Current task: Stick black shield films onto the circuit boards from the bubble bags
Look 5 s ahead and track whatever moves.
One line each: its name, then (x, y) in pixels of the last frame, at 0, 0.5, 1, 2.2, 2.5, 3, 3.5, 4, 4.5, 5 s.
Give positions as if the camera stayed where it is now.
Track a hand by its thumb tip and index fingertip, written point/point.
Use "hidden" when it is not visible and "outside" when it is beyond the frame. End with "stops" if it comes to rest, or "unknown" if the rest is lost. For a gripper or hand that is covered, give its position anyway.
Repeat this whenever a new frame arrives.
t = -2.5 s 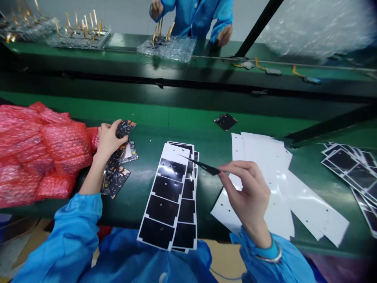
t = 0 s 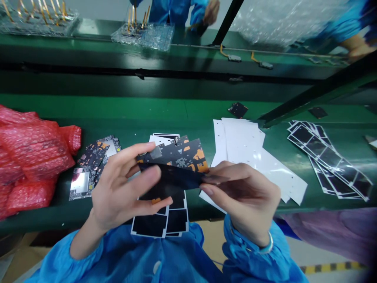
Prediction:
dark circuit board: (174, 159) (171, 131) (183, 130) (166, 146) (171, 149) (170, 107) (170, 103) stops
black shield film: (177, 178) (172, 135) (184, 132) (168, 150) (172, 153) (171, 108) (170, 103) stops
black shield film: (160, 161) (160, 161) (160, 161) (160, 161) (160, 161) (160, 161) (162, 157) (163, 166) (170, 150) (156, 171)
black shield film: (157, 180) (157, 180) (157, 180) (157, 180) (157, 180) (157, 180) (161, 176) (164, 189) (157, 177) (157, 177)
black shield film: (153, 200) (153, 200) (153, 200) (153, 200) (153, 200) (153, 200) (159, 194) (159, 206) (152, 197) (152, 197)
black shield film: (149, 225) (149, 225) (149, 225) (149, 225) (149, 225) (149, 225) (156, 215) (148, 227) (149, 220) (149, 220)
white film backing sheet: (153, 200) (153, 200) (153, 200) (153, 200) (153, 200) (153, 200) (162, 172) (157, 181) (154, 178) (153, 182)
left hand: (166, 194)/(158, 156) (165, 150)/(166, 136) (170, 158)/(176, 150) (157, 166)/(160, 159) (159, 168)/(163, 162) (168, 128)/(165, 110) (155, 172)/(154, 169) (159, 181)/(163, 183) (151, 173)/(151, 166) (147, 178)/(148, 168)
right hand: (199, 185)/(207, 185) (213, 151)/(205, 149) (196, 144)/(191, 151) (177, 170)/(177, 175) (192, 158)/(196, 160) (170, 171)/(176, 149) (162, 184)/(165, 150) (164, 177)/(156, 181) (178, 167)/(172, 165) (172, 169)/(174, 173)

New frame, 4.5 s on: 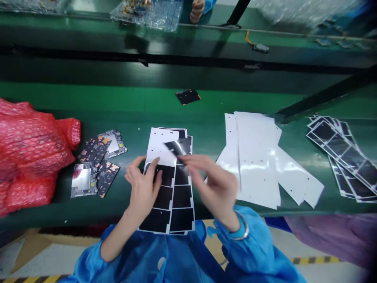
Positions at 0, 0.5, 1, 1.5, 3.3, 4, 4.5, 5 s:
dark circuit board: (94, 151) (94, 151) (127, 149) (144, 160) (178, 171) (169, 97) stops
black shield film: (178, 149) (160, 171) (193, 166) (187, 174) (182, 183) (169, 97) stops
black shield film: (161, 197) (161, 197) (161, 197) (161, 197) hidden (161, 186) (167, 194) (173, 200)
black shield film: (156, 220) (156, 220) (156, 220) (156, 220) (156, 220) (159, 203) (164, 211) (171, 222)
white film backing sheet: (160, 178) (158, 183) (158, 183) (158, 183) (158, 183) (163, 170) (167, 173) (173, 182)
left hand: (155, 171)/(156, 164) (151, 178)/(153, 167) (130, 161)/(128, 142) (138, 172)/(132, 142) (160, 200)/(165, 170) (153, 147)/(146, 132) (162, 186)/(164, 187) (168, 189)/(170, 192)
right hand: (189, 169)/(181, 167) (180, 170)/(183, 175) (212, 166)/(207, 169) (202, 169)/(207, 173) (198, 182)/(206, 189) (161, 187)/(164, 157) (168, 182)/(163, 179) (176, 183)/(171, 184)

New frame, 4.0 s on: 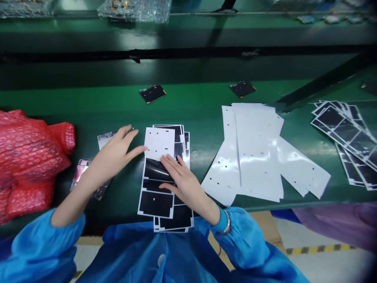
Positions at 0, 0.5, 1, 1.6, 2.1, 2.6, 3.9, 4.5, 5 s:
dark circuit board: (103, 187) (103, 187) (103, 187) (103, 187) (103, 187) (124, 179) (111, 208) (113, 211) (124, 206)
black shield film: (158, 170) (160, 172) (164, 177) (189, 159) (152, 189) (167, 169) (143, 207) (150, 207) (152, 207)
black shield film: (158, 186) (163, 194) (170, 200) (159, 190) stops
black shield film: (156, 204) (158, 213) (165, 223) (154, 219) stops
white film backing sheet: (158, 171) (158, 174) (163, 183) (160, 170) (153, 175) stops
left hand: (147, 147)/(139, 133) (156, 187)/(159, 188) (162, 190)/(165, 192) (151, 183)/(150, 180) (155, 201)/(157, 191) (134, 194)/(134, 176) (147, 225)/(88, 181) (146, 229)/(88, 179) (146, 225)/(95, 181)
right hand: (158, 186)/(158, 157) (161, 183)/(156, 180) (169, 183)/(165, 185) (201, 160)/(197, 161) (169, 180)/(168, 177) (183, 172)/(186, 172) (170, 198)/(173, 201) (177, 199)/(179, 201) (179, 199)/(184, 203)

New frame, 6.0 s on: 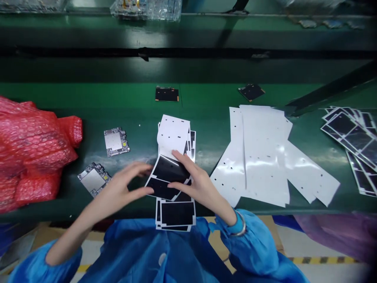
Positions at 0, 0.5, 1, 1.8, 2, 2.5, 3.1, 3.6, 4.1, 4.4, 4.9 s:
dark circuit board: (116, 141) (116, 141) (116, 141) (116, 141) (126, 143) (118, 143) (143, 197) (148, 200) (154, 198) (161, 196) (166, 194)
black shield film: (171, 170) (166, 174) (186, 169) (169, 164) (181, 162) (182, 163) (163, 199) (172, 197) (172, 200) stops
black shield film: (163, 189) (161, 198) (164, 193) (162, 190) (162, 190) (162, 190) hidden hidden hidden hidden hidden
left hand: (153, 182)/(154, 170) (159, 188)/(161, 193) (157, 188)/(152, 175) (135, 150)/(121, 136) (124, 153)/(124, 139) (122, 155)/(106, 133) (159, 217)/(122, 164) (158, 226)/(125, 169) (159, 230)/(130, 170) (160, 223)/(134, 177) (162, 217)/(152, 195)
right hand: (168, 183)/(171, 150) (166, 187)/(157, 187) (200, 166)/(194, 169) (187, 169)/(188, 174) (194, 168)/(196, 171) (193, 168)/(199, 172) (181, 198)/(189, 204) (189, 199)/(200, 206) (191, 199)/(203, 207) (192, 201)/(203, 208) (193, 197)/(202, 205)

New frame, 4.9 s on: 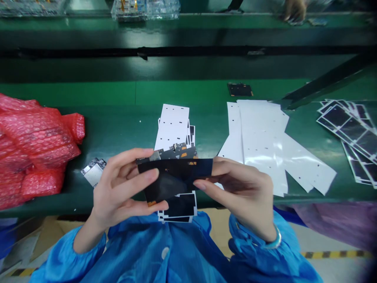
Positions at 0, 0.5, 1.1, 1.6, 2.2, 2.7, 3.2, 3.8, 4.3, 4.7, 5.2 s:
dark circuit board: (168, 167) (165, 163) (267, 83) stops
dark circuit board: (94, 172) (94, 172) (94, 172) (94, 172) (94, 172) (94, 172) (94, 172) (94, 172) (94, 172) (94, 172) (117, 173)
black shield film: (174, 178) (165, 166) (267, 83) stops
black shield film: hidden hidden (175, 166) (165, 161) (166, 166) (168, 167) (170, 168) (171, 167) (224, 142) (165, 176) (172, 161)
white film backing sheet: (173, 134) (173, 134) (174, 140) (168, 133) (177, 139) (175, 138) (170, 139) (164, 137) (173, 145) stops
left hand: (165, 201)/(155, 172) (161, 178)/(160, 161) (161, 182)/(160, 183) (147, 171)/(146, 170) (156, 176)/(155, 178) (160, 175)/(161, 178) (162, 177)/(164, 180) (167, 181)/(170, 185) (155, 186)/(148, 178) (169, 206)/(177, 194) (132, 178)/(131, 166)
right hand: (193, 181)/(202, 187) (204, 156)/(203, 158) (174, 173)/(176, 140) (166, 176)/(160, 157) (166, 180)/(161, 171) (170, 181)/(160, 175) (171, 180)/(164, 179) (174, 179)/(169, 181) (233, 149)/(230, 152) (188, 170)/(183, 160) (192, 165)/(193, 168)

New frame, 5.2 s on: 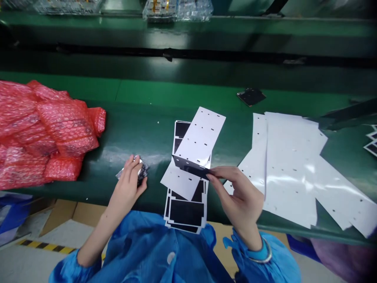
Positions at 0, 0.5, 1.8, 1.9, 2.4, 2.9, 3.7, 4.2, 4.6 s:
dark circuit board: (134, 171) (146, 161) hidden hidden hidden (200, 125) (207, 85) stops
black shield film: (192, 167) (212, 168) (174, 222) hidden hidden (198, 142) (207, 85) stops
red bubble bag: (67, 128) (67, 128) (67, 128) (67, 128) (67, 128) (67, 128) (70, 127) (157, 148) (142, 144)
left hand: (144, 177)/(145, 165) (134, 152)/(131, 135) (172, 235)/(154, 153) (173, 238)/(154, 155) (178, 231)/(162, 156) unknown
right hand: (211, 175)/(212, 178) (223, 172)/(229, 175) (207, 198)/(215, 199) (208, 199)/(218, 201) (209, 198)/(221, 202) (223, 181)/(214, 181) (200, 183)/(197, 185) (154, 160)/(136, 137) (158, 153)/(166, 116)

